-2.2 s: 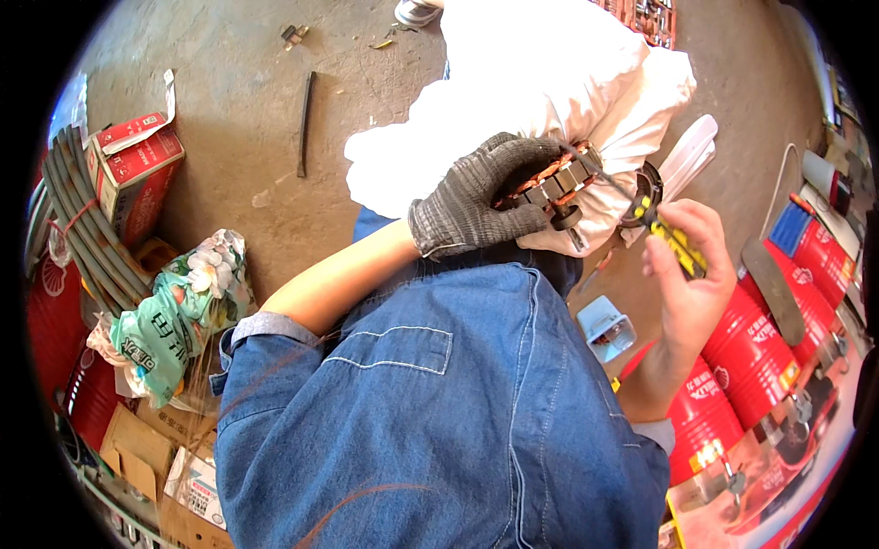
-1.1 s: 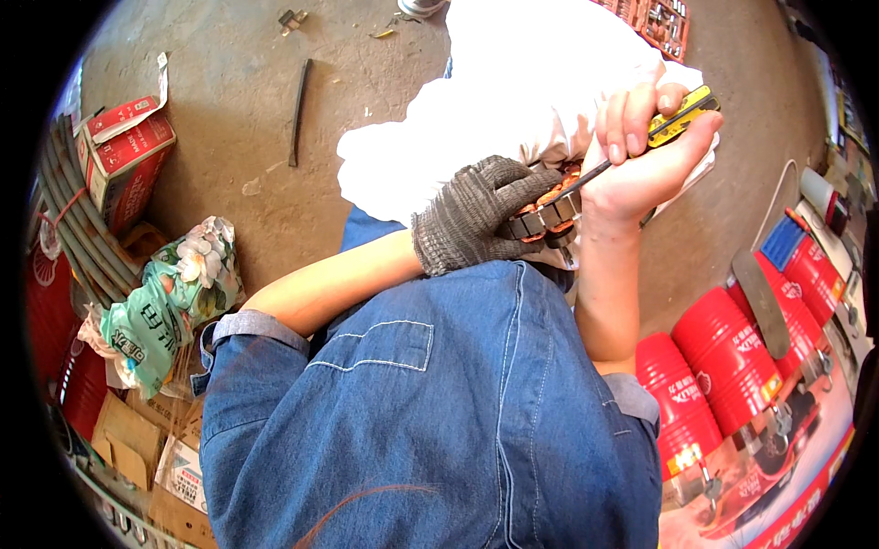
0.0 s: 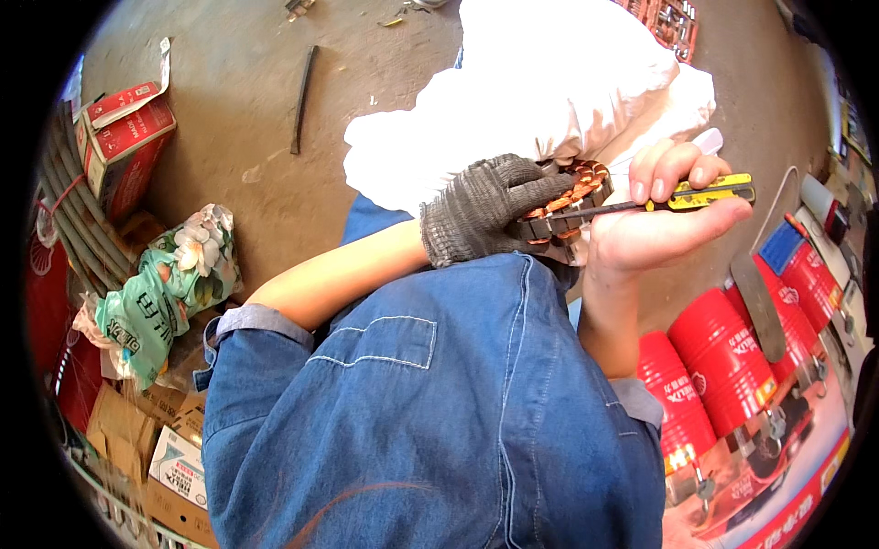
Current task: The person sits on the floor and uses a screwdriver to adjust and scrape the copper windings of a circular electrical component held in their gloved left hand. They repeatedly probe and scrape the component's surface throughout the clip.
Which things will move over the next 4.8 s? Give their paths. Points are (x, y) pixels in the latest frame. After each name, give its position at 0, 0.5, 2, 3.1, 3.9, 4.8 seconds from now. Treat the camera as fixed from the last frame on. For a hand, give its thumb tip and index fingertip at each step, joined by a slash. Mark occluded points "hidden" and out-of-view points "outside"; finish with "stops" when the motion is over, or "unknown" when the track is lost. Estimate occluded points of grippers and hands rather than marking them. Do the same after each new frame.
yellow and black screwdriver: (654, 203) (653, 195) (618, 226) (587, 300) (608, 304) (588, 297)
left hand: (541, 247)/(571, 179) (537, 245)/(565, 185) (540, 244)/(567, 180) (546, 230)/(573, 166) (541, 222)/(568, 159) (537, 221)/(566, 158)
right hand: (755, 217)/(694, 169) (734, 200)/(668, 166) (639, 197)/(648, 190) (585, 300)/(603, 284) (649, 341)/(618, 288) (616, 340)/(598, 290)

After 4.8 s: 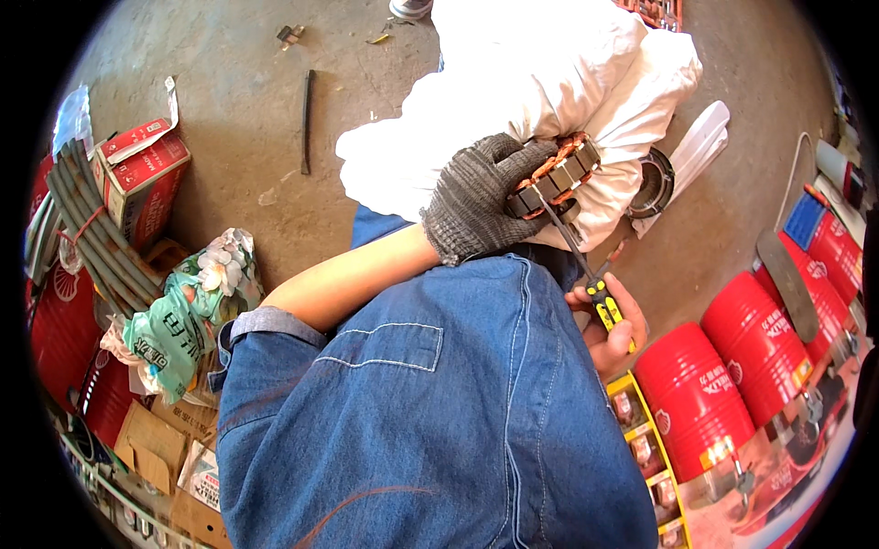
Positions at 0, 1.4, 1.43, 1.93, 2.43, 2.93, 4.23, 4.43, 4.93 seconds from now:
yellow and black screwdriver: (593, 283) (578, 271) (575, 266) (589, 289) (594, 285) (589, 285) (593, 284) (593, 286) (584, 276)
left hand: (533, 211)/(552, 142) (542, 207)/(548, 141) (544, 208)/(547, 142) (536, 207)/(551, 142) (522, 194)/(519, 160) (527, 190)/(518, 172) (509, 165)/(504, 148) (499, 160)/(493, 144) (512, 186)/(509, 168)
right hand: (626, 326)/(604, 275) (595, 311)/(595, 263) (591, 308)/(593, 259) (611, 331)/(604, 278) (620, 324)/(607, 276) (610, 320)/(606, 272) (616, 321)/(612, 275) (616, 323)/(612, 278) (608, 306)/(605, 269)

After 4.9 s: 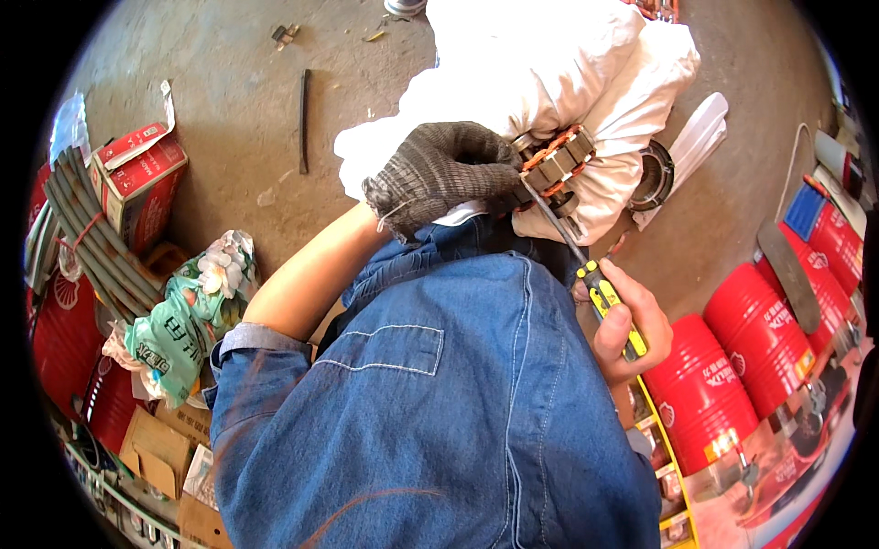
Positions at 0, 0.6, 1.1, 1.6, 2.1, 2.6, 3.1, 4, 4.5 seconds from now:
yellow and black screwdriver: (588, 269) (604, 258) (610, 274) (604, 283) (594, 274) (589, 249) (638, 293) (641, 212) (627, 205)
round copper-wound motor stator with shaft: (549, 167) (555, 166) (542, 173) (542, 173) (547, 167) (543, 157) (549, 167) (535, 145) (538, 139)
left hand: (513, 180)/(509, 162) (526, 186)/(515, 165) (501, 158)/(497, 146) (474, 146)/(483, 131) (516, 213)/(529, 152) (514, 201)/(522, 145) (523, 214)/(525, 153) (532, 161)/(515, 120) (521, 180)/(503, 106)
right hand: (613, 300)/(608, 262) (652, 278)/(614, 250) (667, 299)/(624, 266) (643, 316)/(620, 275) (633, 310)/(606, 264) (623, 270)/(595, 237) (688, 331)/(643, 277) (645, 239)/(647, 208) (622, 247)/(634, 202)

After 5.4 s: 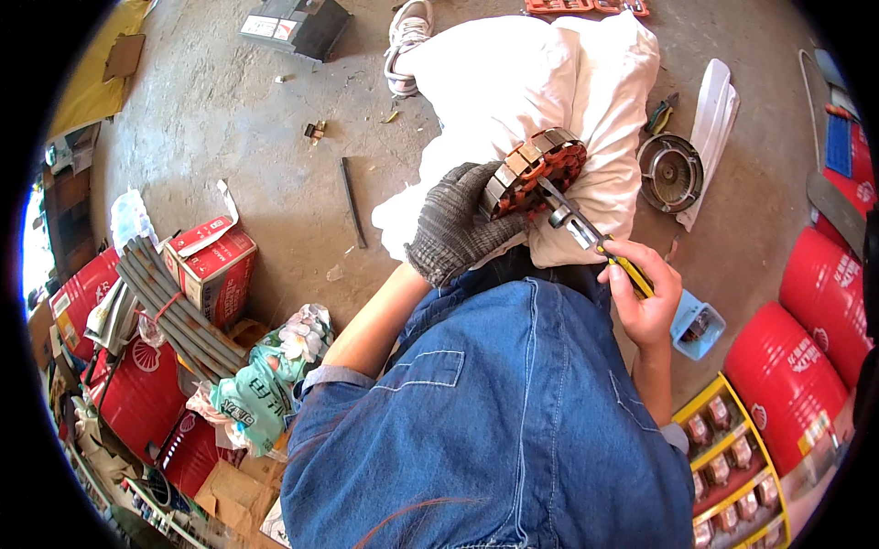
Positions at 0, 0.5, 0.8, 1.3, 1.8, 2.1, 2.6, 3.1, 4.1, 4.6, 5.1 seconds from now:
yellow and black screwdriver: (600, 243) (595, 234) (588, 217) (579, 203) (577, 208) (595, 204) (599, 217) (614, 241) (611, 246) (602, 232) (657, 258)
round copper-wound motor stator with shaft: (536, 176) (531, 173) (526, 168) (527, 168) (532, 171) (536, 174) (545, 181) (554, 196) (552, 192) (547, 188) (555, 196)
left hand: (523, 226)/(498, 167) (522, 223)/(499, 165) (528, 205)/(496, 155) (524, 193)/(504, 163) (533, 204)/(500, 164) (539, 211)/(505, 170) (542, 217)/(515, 172) (541, 229)/(530, 179) (547, 223)/(530, 175) (539, 218)/(519, 173) (543, 226)/(530, 182)
right hand: (614, 267)/(610, 247) (605, 252)/(605, 226) (586, 227)/(597, 203) (583, 205)/(586, 209) (582, 214)/(593, 223) (598, 210)/(608, 216) (601, 229)/(609, 230) (605, 252)/(618, 246) (599, 253)/(612, 252) (590, 241)/(610, 236) (647, 264)/(660, 265)

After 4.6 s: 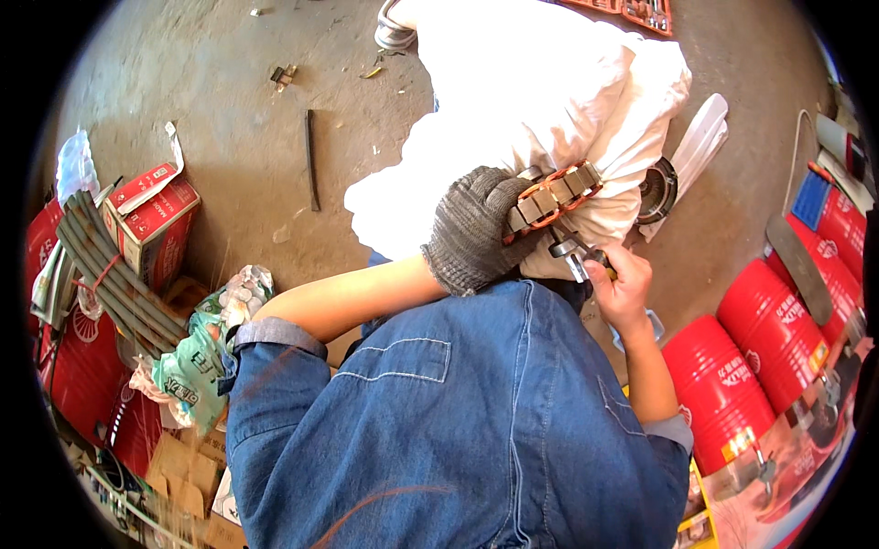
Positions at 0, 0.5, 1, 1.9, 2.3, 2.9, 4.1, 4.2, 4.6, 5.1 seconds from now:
yellow and black screwdriver: (591, 253) (636, 287) (644, 281) (631, 197) (597, 220) (660, 272) (593, 297) (585, 300) (596, 341) (597, 342)
round copper-wound motor stator with shaft: (552, 202) (558, 211) (561, 213) (564, 217) (564, 222) (563, 221) (552, 221) (557, 225) stops
left hand: (535, 228)/(528, 181) (536, 237)/(538, 193) (542, 248)/(546, 192) (552, 264)/(548, 201) (544, 267)/(549, 211) (545, 268)/(552, 204) (543, 258)/(542, 200) (545, 266)/(546, 210) (538, 273)/(550, 221) (534, 274)/(551, 224)
right hand: (580, 261)/(596, 257) (627, 291)/(638, 294) (642, 301)/(657, 273) (656, 213)/(653, 170) (621, 229)/(617, 195) (666, 300)/(665, 252) (590, 291)/(622, 307) (644, 340)/(645, 359) (636, 450)/(606, 419) (625, 380)/(609, 346)

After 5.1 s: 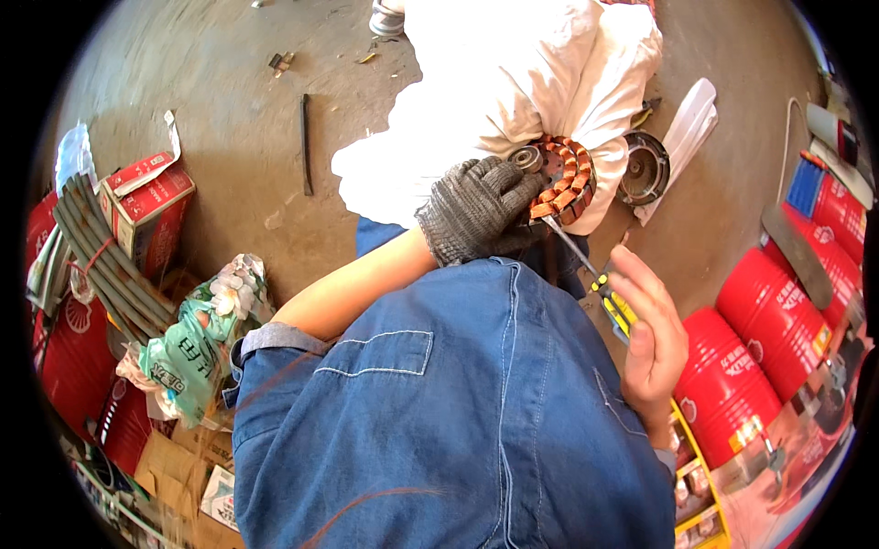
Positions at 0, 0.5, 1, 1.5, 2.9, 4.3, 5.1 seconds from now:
yellow and black screwdriver: (600, 283) (585, 305) (581, 313) (575, 314) (561, 270) (584, 223) (548, 165)
round copper-wound motor stator with shaft: (549, 184) (555, 192) (555, 196) (554, 198) (532, 170) (529, 174) (510, 173)
left hand: (528, 234)/(543, 178) (536, 226)/(562, 171) (531, 228)/(566, 179) (527, 231)/(564, 182) (536, 195)/(516, 143) (524, 176)/(511, 135) (523, 155)/(524, 138)
right hand: (635, 322)/(613, 288) (579, 328)/(579, 319) (566, 340)/(579, 321) (560, 339)/(576, 321) (552, 284)/(565, 263) (571, 234)/(581, 223) (541, 175)/(547, 139)

